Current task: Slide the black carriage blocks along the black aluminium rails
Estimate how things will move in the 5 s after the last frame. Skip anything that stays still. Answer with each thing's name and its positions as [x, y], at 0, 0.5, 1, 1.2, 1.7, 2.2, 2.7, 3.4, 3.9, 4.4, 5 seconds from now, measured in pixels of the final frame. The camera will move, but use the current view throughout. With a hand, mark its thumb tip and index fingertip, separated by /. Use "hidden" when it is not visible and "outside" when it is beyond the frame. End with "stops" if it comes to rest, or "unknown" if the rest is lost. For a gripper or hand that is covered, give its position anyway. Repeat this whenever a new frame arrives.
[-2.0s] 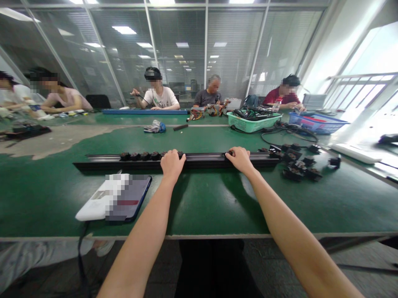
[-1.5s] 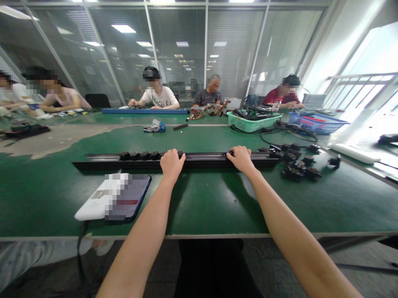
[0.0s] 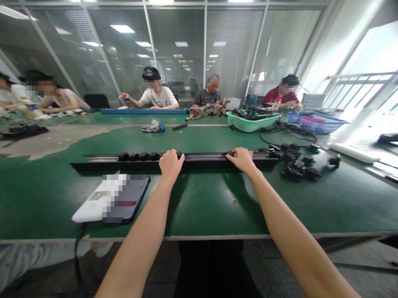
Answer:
black carriage block: [232, 154] [233, 153] [234, 154] [235, 154] [236, 154] [237, 153] [238, 153] [239, 153] [241, 153] [242, 153] [244, 153]
right hand: [228, 155]/[232, 157] [230, 155]/[233, 157] [231, 155]/[234, 157] [232, 155]/[234, 157] [233, 155]/[236, 156] [233, 155]/[237, 155] [234, 155]/[238, 154] [235, 154]/[239, 154] [236, 154]/[240, 154] stops

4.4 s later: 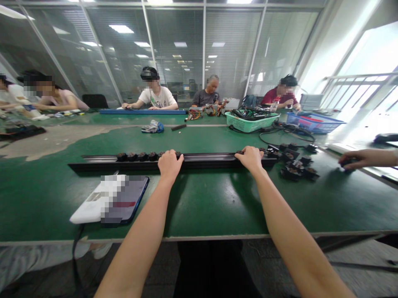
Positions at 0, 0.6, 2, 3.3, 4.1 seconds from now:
black carriage block: [241, 153] [243, 153] [246, 153] [249, 153] [251, 153]
right hand: [237, 154]/[241, 155] [238, 154]/[242, 155] [241, 154]/[246, 155] [245, 154]/[250, 155] [247, 154]/[252, 154]

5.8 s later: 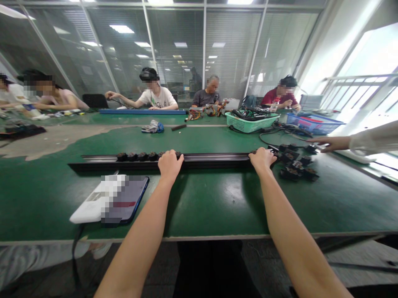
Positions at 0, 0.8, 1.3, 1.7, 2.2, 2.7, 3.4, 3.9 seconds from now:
black carriage block: [254, 153] [256, 153] [257, 153] [258, 152] [261, 151] [263, 151] stops
right hand: [251, 155]/[257, 154] [256, 154]/[260, 154] [257, 154]/[260, 155] [259, 155]/[260, 155] [255, 156]/[260, 156] [259, 155]/[262, 154] [260, 155]/[266, 153] [261, 155]/[268, 155]

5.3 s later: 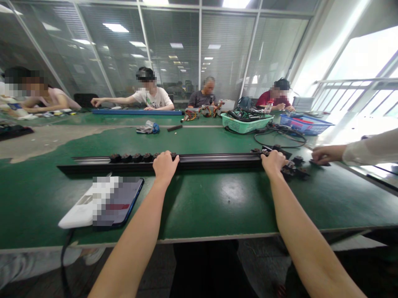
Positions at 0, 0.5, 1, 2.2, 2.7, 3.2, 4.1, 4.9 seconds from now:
black carriage block: [174, 156] [174, 156] [174, 156] [174, 156] [174, 156] [174, 156] [175, 158] [189, 157]
left hand: [177, 156]/[172, 157] [177, 156]/[171, 157] [177, 156]/[172, 157] [177, 156]/[171, 156] [177, 156]/[171, 157] [167, 149]/[164, 153] [155, 154]/[153, 157] [165, 154]/[162, 157]
right hand: [263, 155]/[269, 156] [266, 156]/[271, 156] [267, 156]/[273, 156] [284, 158]/[294, 158] [288, 155]/[303, 149] [230, 146]/[231, 141] [172, 159]/[176, 156] [186, 159]/[189, 155]

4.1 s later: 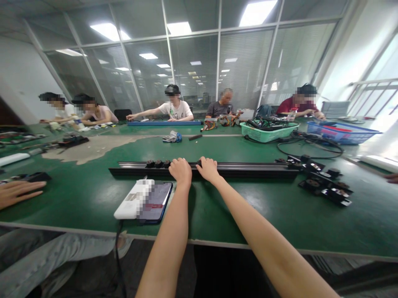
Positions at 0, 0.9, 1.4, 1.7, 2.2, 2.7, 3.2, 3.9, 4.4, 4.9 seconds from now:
black carriage block: [200, 164] [213, 164] [213, 164] [213, 164] [212, 165] [213, 164] [215, 164] [217, 164] stops
left hand: [183, 160]/[181, 162] [191, 160]/[189, 162] [196, 161]/[195, 163] [195, 162]/[195, 163] [194, 162]/[194, 164] [195, 162]/[195, 164] [196, 161]/[195, 164] [198, 160]/[196, 163] [199, 159]/[197, 163] [207, 163]/[199, 163]
right hand: [197, 165]/[200, 162] [210, 166]/[213, 162] [211, 165]/[215, 164] [211, 165]/[214, 165] [210, 165]/[214, 165] [211, 165]/[215, 165] [213, 165]/[218, 164] [215, 165]/[219, 164] [216, 165]/[220, 165] [218, 164]/[223, 163]

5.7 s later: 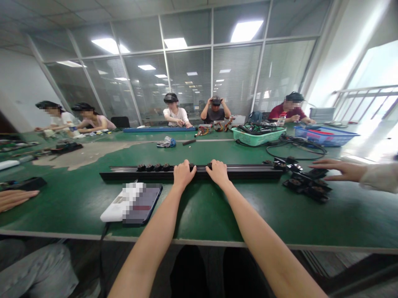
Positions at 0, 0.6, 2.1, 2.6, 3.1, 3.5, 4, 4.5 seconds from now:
black carriage block: [210, 166] [212, 166] [215, 167] [216, 166] [217, 170] [216, 167] [217, 167] [219, 167]
right hand: [208, 167]/[211, 166] [210, 166]/[214, 165] [213, 167]/[216, 165] [213, 167]/[218, 166] [213, 167]/[219, 168] [213, 167]/[218, 167] [215, 166]/[220, 168] [216, 167]/[222, 167]

